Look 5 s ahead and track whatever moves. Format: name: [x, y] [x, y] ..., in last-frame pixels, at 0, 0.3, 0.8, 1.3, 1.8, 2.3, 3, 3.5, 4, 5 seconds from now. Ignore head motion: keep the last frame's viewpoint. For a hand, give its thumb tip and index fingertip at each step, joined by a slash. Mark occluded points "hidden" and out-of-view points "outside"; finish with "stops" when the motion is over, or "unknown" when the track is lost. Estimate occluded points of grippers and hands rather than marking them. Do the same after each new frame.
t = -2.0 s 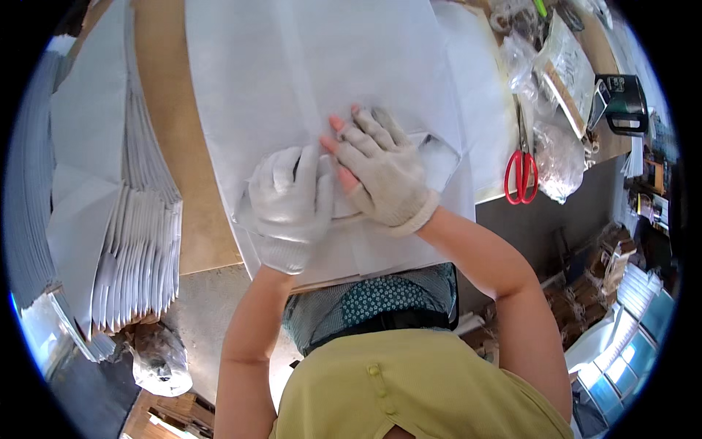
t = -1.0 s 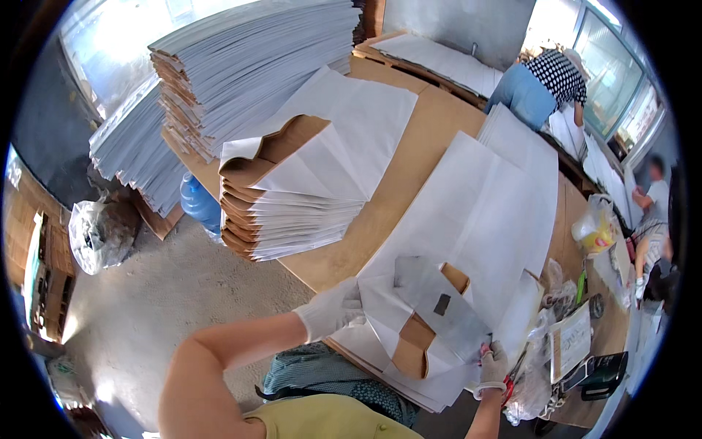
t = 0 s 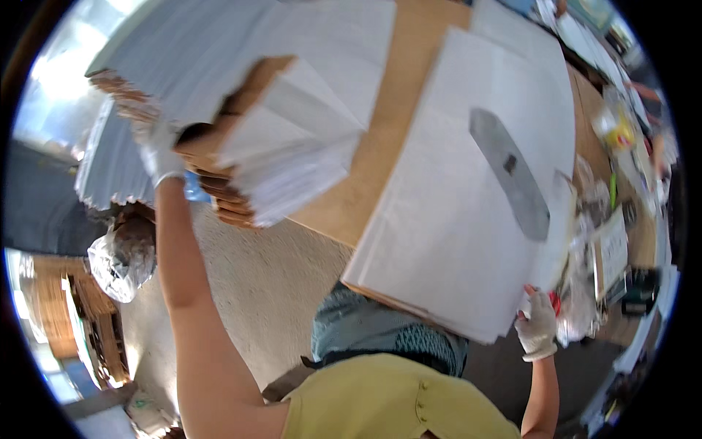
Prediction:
white paper bag with brown lining: [461, 181] [461, 181] [463, 191] [454, 200] [460, 190] [462, 180] [464, 186] [460, 194] [457, 208] [461, 196]
left hand: [181, 122]/[172, 119] [366, 236]/[389, 227] [390, 194]/[373, 212] [425, 210]/[429, 192] [436, 214]/[432, 196] [429, 200]/[436, 185] [433, 327]/[433, 320] [487, 252]/[492, 251] [486, 227]/[480, 227] [437, 195]/[437, 178]
right hand: [524, 315]/[527, 288] [521, 322]/[517, 305] [546, 256]/[546, 248] [532, 238]/[532, 241] [432, 211]/[447, 185] [512, 233]/[522, 216] [530, 243]/[532, 235] [523, 281]/[525, 278] [483, 288]/[501, 263] [462, 267]/[489, 234]

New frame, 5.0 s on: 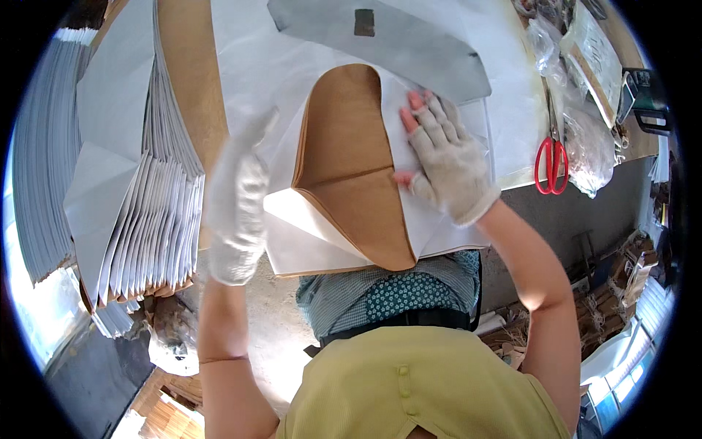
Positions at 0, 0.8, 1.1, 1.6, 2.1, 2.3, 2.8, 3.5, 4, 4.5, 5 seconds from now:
grey metal template plate: [375, 31] [375, 31] [375, 31] [375, 31] [372, 13] [388, 15] [365, 164] [360, 165] [358, 157] [424, 136] [424, 136]
white paper bag with brown lining: [346, 88] [334, 94] [334, 96] [342, 92] [345, 66] [342, 59] [337, 75] [348, 99] [356, 100] [359, 93] [346, 95]
left hand: [270, 138]/[270, 110] [207, 148]/[258, 121] [277, 164]/[275, 122] [320, 159]/[283, 121] [352, 151]/[322, 101] [333, 177]/[301, 134] [295, 215]/[284, 192] [328, 223]/[326, 211] [336, 210]/[328, 191] [337, 158]/[330, 140] [340, 196]/[352, 179]
right hand: [401, 171]/[410, 112] [297, 178]/[297, 156] [333, 177]/[318, 157] [399, 264]/[374, 252] [447, 53]/[459, 31] [496, 62]/[502, 54] [486, 138]/[486, 125] [461, 133]/[452, 110] [457, 179]/[455, 152] [449, 161]/[431, 92] [426, 163]/[411, 131]

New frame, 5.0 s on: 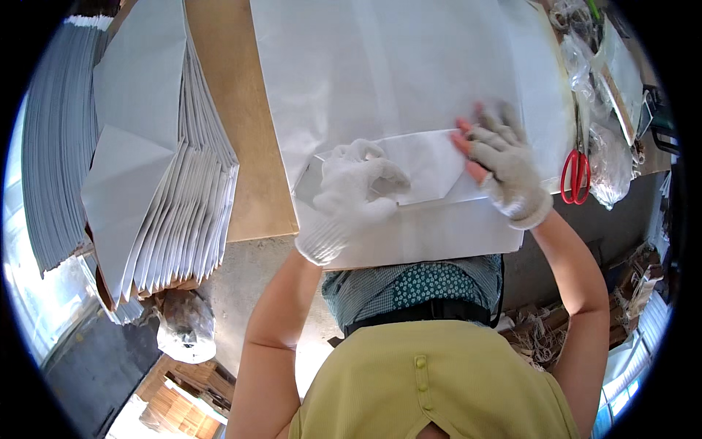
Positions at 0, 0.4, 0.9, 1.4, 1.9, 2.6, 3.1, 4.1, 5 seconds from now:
grey metal template plate: [310, 181] [310, 181] [400, 166] [438, 72] [405, 24] stops
white paper bag with brown lining: [384, 93] [388, 83] [365, 19] [345, 35] [150, 101] [131, 115] stops
white paper bag with brown lining: hidden hidden hidden hidden [369, 73] [385, 80] [394, 73] [379, 82] [387, 73]
left hand: [381, 196]/[394, 180] [378, 165]/[372, 138] [300, 199]/[286, 178] [228, 159]/[226, 143] [82, 223]/[90, 221] [295, 196]/[297, 194] [303, 150]/[299, 175] [337, 115]/[323, 105] [420, 257]/[420, 250]
right hand: [464, 168]/[452, 136] [419, 170]/[404, 146] [498, 130]/[493, 117] [527, 88]/[524, 70] [544, 111]/[542, 69] [572, 149]/[571, 136] [527, 89]/[521, 88] [423, 102]/[421, 65] [496, 141]/[493, 129]

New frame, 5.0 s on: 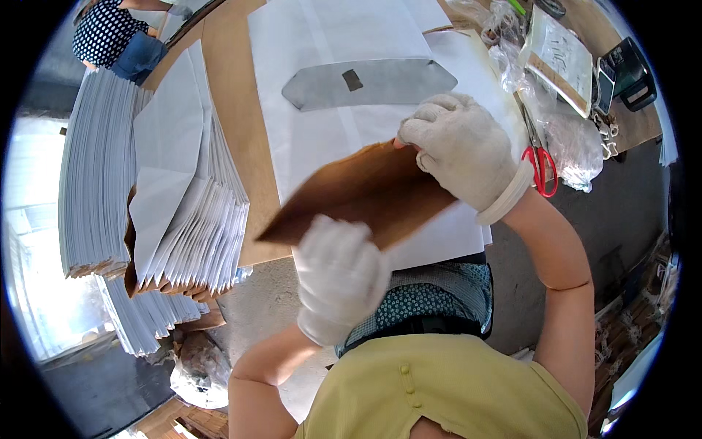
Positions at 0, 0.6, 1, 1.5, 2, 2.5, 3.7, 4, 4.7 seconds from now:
white paper bag with brown lining: [351, 126] [368, 131] [355, 141] [370, 134] [363, 144] [362, 139] [372, 143] [364, 138] [365, 104]
left hand: [379, 258]/[376, 249] [426, 181]/[426, 173] [396, 145]/[397, 152] [392, 137]/[377, 142] [306, 184]/[306, 164] [264, 179]/[291, 166] [343, 178]/[311, 154] [372, 159]/[342, 127] [355, 202]/[327, 171]
right hand: [414, 149]/[409, 141] [481, 171]/[475, 161] [444, 200]/[441, 167] [423, 256]/[406, 236] [399, 180]/[396, 134] [370, 233]/[345, 217] [414, 274]/[399, 271] [413, 257]/[394, 247] [452, 95]/[458, 69]

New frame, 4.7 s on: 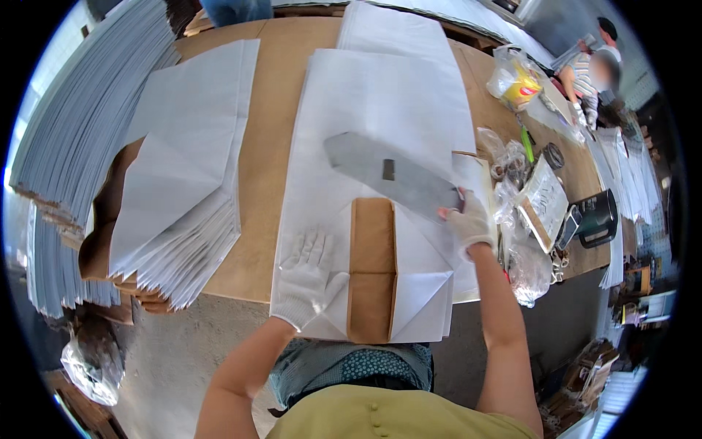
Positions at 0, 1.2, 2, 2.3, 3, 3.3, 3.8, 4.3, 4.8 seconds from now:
grey metal template plate: [393, 172] [360, 271] [408, 261] [408, 261] [408, 261] [408, 261] [358, 264] [426, 204] [411, 173]
white paper bag with brown lining: [373, 187] [363, 221] [364, 225] [361, 218] [357, 217] [362, 214] [364, 188] [300, 170] [181, 125]
left hand: [342, 273]/[328, 236] [321, 306]/[325, 295] [339, 260]/[330, 220] [338, 260]/[342, 247] [341, 276]/[342, 259] [354, 262]/[356, 240] [253, 272]/[269, 265] [188, 171]/[189, 163] [92, 198]/[92, 199]
right hand: [449, 209]/[461, 189] [432, 260]/[428, 241] [422, 279]/[420, 240] [422, 284]/[419, 230] [375, 272]/[367, 250] [370, 257]/[369, 237] [439, 266]/[439, 244] [480, 224]/[479, 219] [486, 268]/[491, 259]

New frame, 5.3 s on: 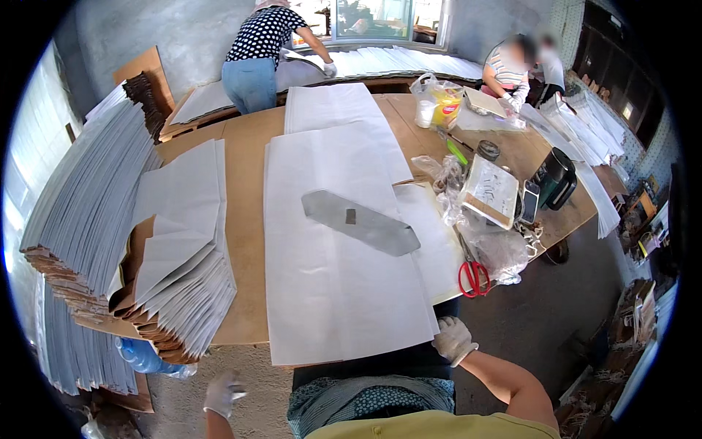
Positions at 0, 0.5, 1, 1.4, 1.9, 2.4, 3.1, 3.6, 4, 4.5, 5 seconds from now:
left hand: [223, 371]/[230, 374] [263, 321]/[272, 318] [270, 316]/[260, 300] [277, 322]/[262, 306] [283, 309]/[268, 293] [285, 301]/[273, 285] [279, 303]/[270, 288] [290, 293]/[270, 271] [283, 288]/[271, 268] [275, 307]/[266, 289] [270, 322]/[280, 311]
right hand: [434, 339]/[436, 330] [431, 370]/[429, 366] [381, 331]/[380, 322] [360, 333]/[358, 325] [336, 357]/[335, 354] [343, 365]/[347, 361] [421, 345]/[409, 340] [412, 263]/[418, 241] [412, 263]/[421, 240] [426, 308]/[427, 273] [451, 333]/[434, 314]

